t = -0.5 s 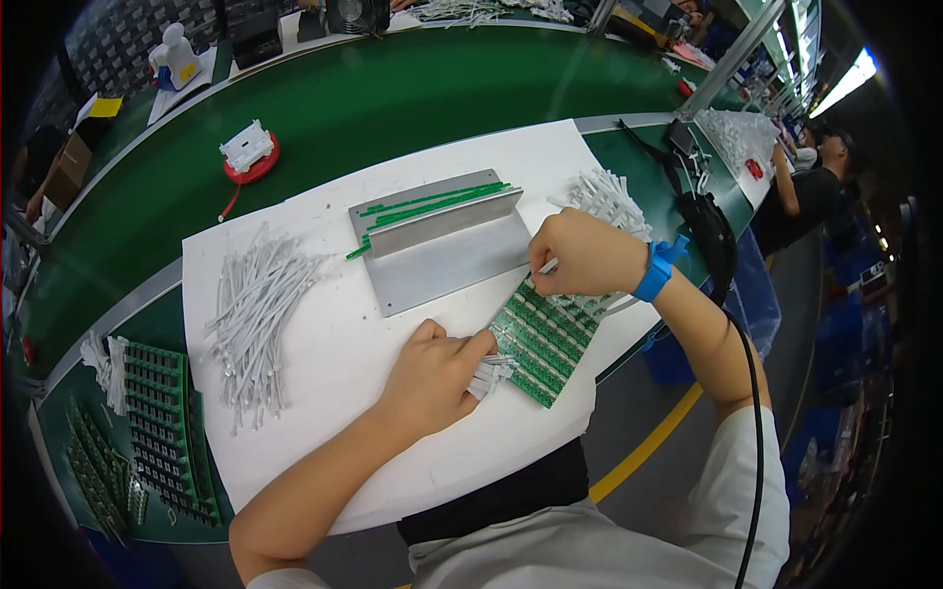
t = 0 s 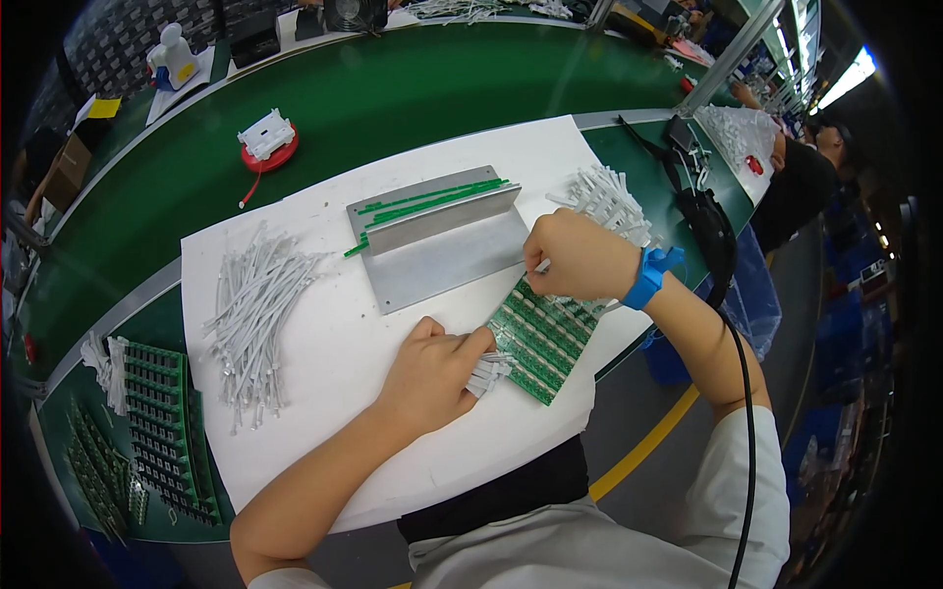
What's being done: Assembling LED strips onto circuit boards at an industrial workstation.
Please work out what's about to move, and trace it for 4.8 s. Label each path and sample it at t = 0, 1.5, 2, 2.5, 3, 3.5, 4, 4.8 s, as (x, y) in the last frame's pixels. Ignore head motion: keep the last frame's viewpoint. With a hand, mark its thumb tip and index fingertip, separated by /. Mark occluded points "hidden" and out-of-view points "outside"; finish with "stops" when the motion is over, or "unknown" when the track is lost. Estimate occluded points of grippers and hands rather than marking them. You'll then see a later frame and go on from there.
bunch of white flat cables: (488, 373) (440, 329) (458, 341) (442, 327) (454, 332) (461, 334) (459, 336) (465, 342)
single white flat cable: hidden (526, 335) (497, 344) (566, 290) (549, 278) stops
left hand: (471, 380)/(486, 351) (462, 314)/(495, 330) (489, 343)/(487, 313) (467, 325)/(464, 326) (472, 336)/(471, 329) (477, 340)/(473, 332) (475, 341)/(473, 331) (475, 351)/(470, 335)
right hand: (532, 278)/(538, 269) (553, 329)/(553, 320) (513, 367)/(513, 346) (560, 295)/(558, 293) (549, 286)/(558, 282) (549, 286)/(550, 272) stops

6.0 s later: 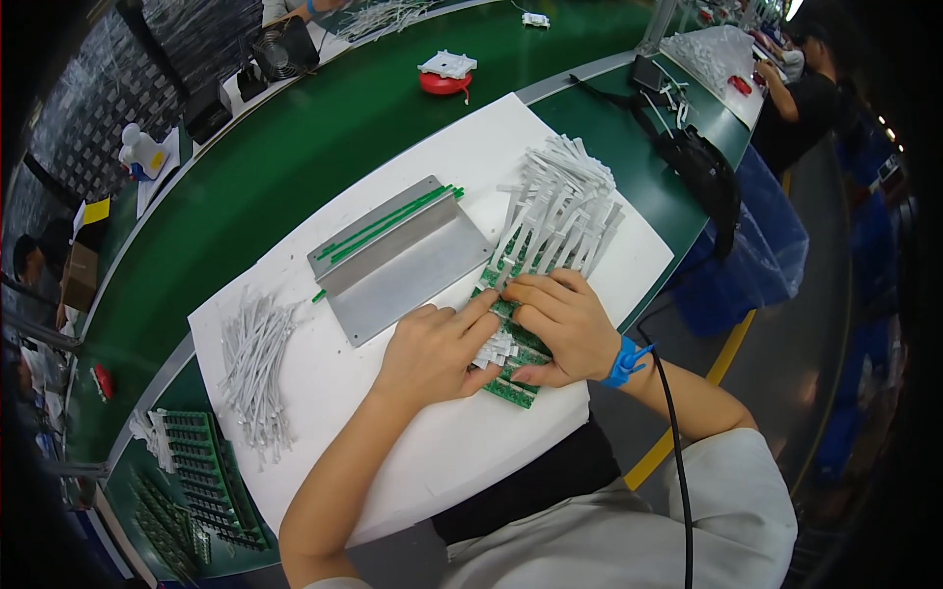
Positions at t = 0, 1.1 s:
bunch of white flat cables: (495, 349) (438, 371)
left hand: (490, 364)/(479, 332) (443, 339)/(472, 382)
right hand: (510, 371)/(522, 316) (467, 367)/(464, 348)

